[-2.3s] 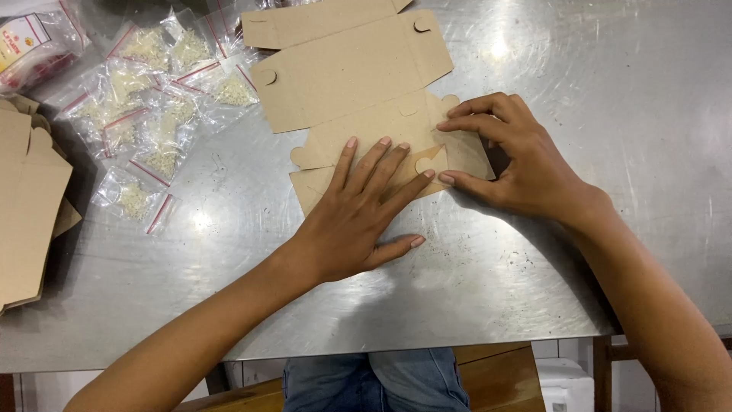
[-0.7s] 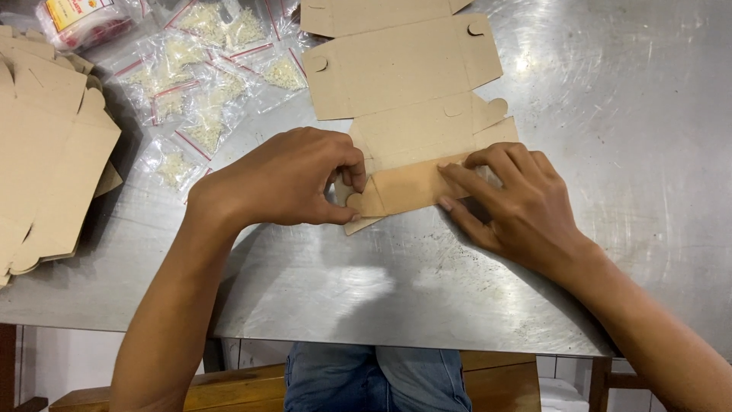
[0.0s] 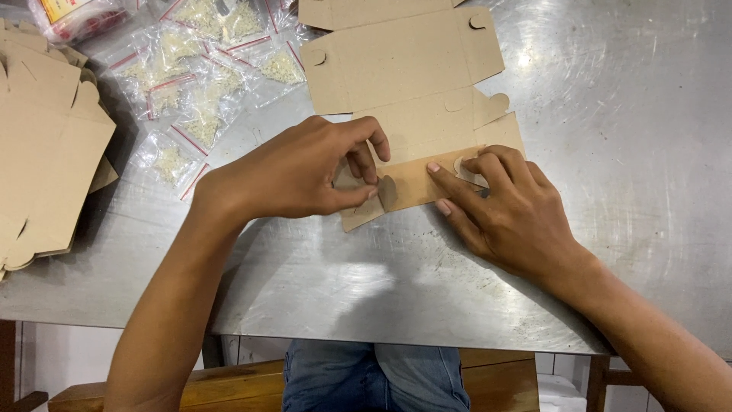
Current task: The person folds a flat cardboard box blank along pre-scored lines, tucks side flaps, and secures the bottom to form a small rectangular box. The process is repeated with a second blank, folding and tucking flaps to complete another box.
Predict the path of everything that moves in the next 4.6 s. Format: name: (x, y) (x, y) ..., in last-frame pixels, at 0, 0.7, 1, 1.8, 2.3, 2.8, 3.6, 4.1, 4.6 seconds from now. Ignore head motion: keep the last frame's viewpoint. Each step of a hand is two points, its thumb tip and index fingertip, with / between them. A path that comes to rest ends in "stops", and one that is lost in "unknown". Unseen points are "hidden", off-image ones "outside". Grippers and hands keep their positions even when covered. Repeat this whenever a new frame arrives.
left hand: (370, 196)/(380, 166) (368, 178)/(366, 159) (374, 183)/(367, 157) (383, 208)/(373, 155) (371, 180)/(371, 152) (378, 193)/(372, 155) (382, 196)/(373, 154) (369, 176)/(373, 152) (366, 170)/(370, 150)
right hand: (440, 203)/(435, 167) (417, 240)/(401, 186) stops

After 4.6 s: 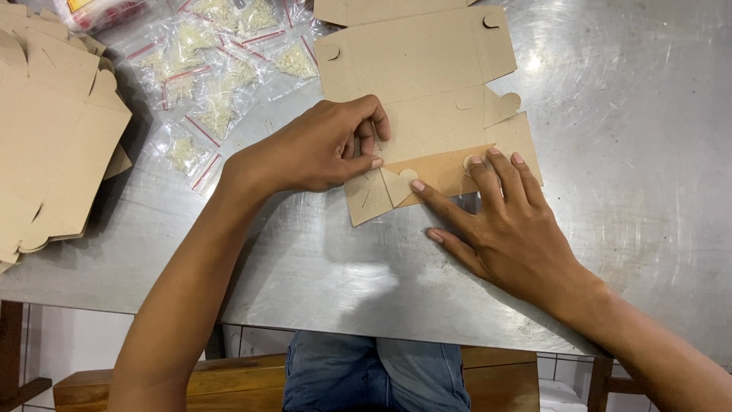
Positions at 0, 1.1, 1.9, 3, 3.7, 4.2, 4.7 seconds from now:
brown cardboard box blank: (421, 97) (421, 98) (433, 97) (438, 108) (451, 92) (469, 104) (453, 124)
left hand: (377, 165)/(381, 144) (396, 194)/(384, 148) (389, 218)/(410, 192) (410, 231)/(428, 208) (475, 209)/(470, 201) (454, 208)/(484, 185) (479, 193)/(481, 193)
right hand: (428, 235)/(415, 180) (427, 235)/(414, 181) (534, 181)/(527, 164) (517, 205)/(501, 149) (604, 159)/(608, 130) (550, 184)/(549, 189) (580, 216)/(569, 210)

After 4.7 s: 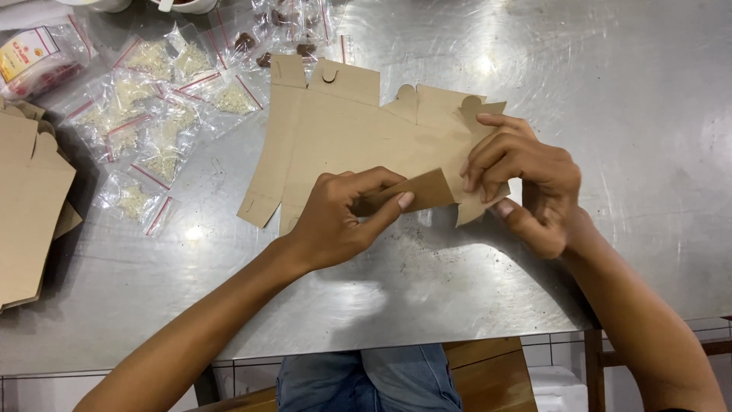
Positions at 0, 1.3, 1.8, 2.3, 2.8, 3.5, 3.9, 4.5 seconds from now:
brown cardboard box blank: (375, 142) (368, 148) (369, 147) (368, 144) (359, 158) (356, 164) (320, 177) (313, 175)
left hand: (409, 201)/(413, 199) (419, 208)/(424, 204) (420, 208)/(426, 204) (420, 226)/(428, 217) (419, 239)/(434, 206) (393, 223)/(361, 121) (347, 213)/(347, 113) (290, 115)/(282, 71)
right hand: (496, 208)/(488, 204) (445, 206)/(472, 215) (443, 205)/(470, 211) (488, 212)/(481, 191) (477, 161)/(475, 167) (457, 158)/(458, 85) (365, 166)/(345, 140) (347, 223)/(332, 178)

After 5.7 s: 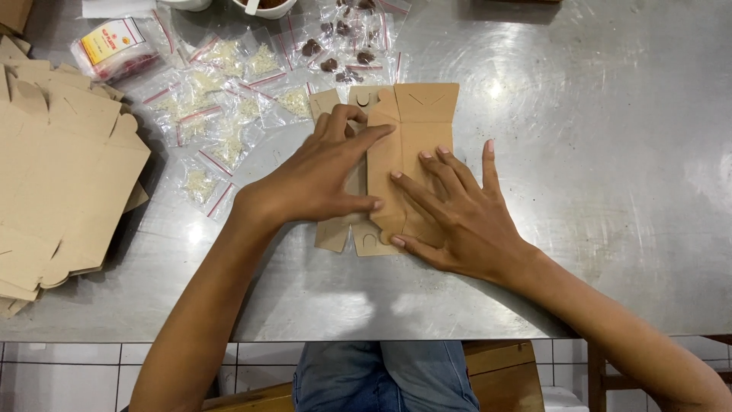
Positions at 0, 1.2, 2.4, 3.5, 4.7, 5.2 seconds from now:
left hand: (379, 208)/(391, 127) (417, 226)/(430, 159) (415, 227)/(429, 160) (419, 228)/(429, 160) (417, 252)/(429, 157) (418, 251)/(430, 157)
right hand: (394, 243)/(393, 176) (434, 218)/(463, 109) (446, 207)/(470, 103) (446, 179)/(460, 112) (443, 236)/(456, 115) (442, 197)/(466, 100)

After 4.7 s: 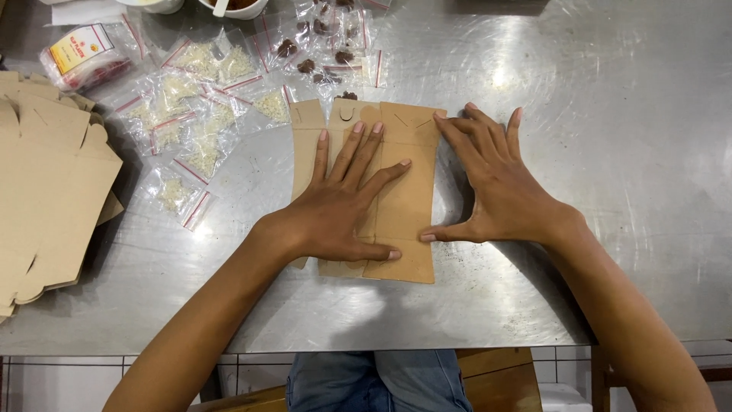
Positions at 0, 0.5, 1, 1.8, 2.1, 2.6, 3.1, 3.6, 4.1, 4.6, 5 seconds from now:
right hand: (424, 243)/(435, 116) (423, 202)/(446, 101) (431, 149)/(445, 91) (425, 221)/(454, 97) (423, 243)/(449, 106) (424, 211)/(450, 100) (426, 174)/(449, 97) (430, 152)/(438, 111) (423, 228)/(440, 112) (420, 239)/(438, 116) (428, 182)/(447, 100)

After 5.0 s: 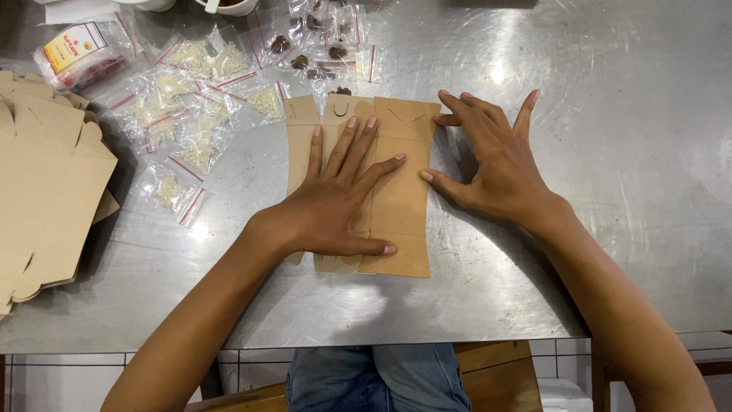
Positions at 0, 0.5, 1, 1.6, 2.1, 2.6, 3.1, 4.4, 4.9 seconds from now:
brown cardboard box blank: (361, 184) (361, 184) (361, 184) (361, 184) (361, 185) (361, 185) (370, 185) (416, 189) (404, 189)
left hand: (395, 254)/(405, 156) (394, 254)/(405, 155) (395, 254)/(406, 155) (396, 254)/(405, 157) (383, 185)/(370, 101) (358, 141)/(346, 134) (361, 117)/(375, 82) (390, 161)/(389, 138) (317, 128)/(291, 105)
right hand: (423, 176)/(440, 93) (425, 138)/(434, 91) (423, 188)/(437, 97) (413, 236)/(429, 110) (419, 208)/(433, 109) (449, 149)/(447, 122) (474, 123)/(470, 110) (524, 108)/(522, 95) (439, 184)/(430, 159)

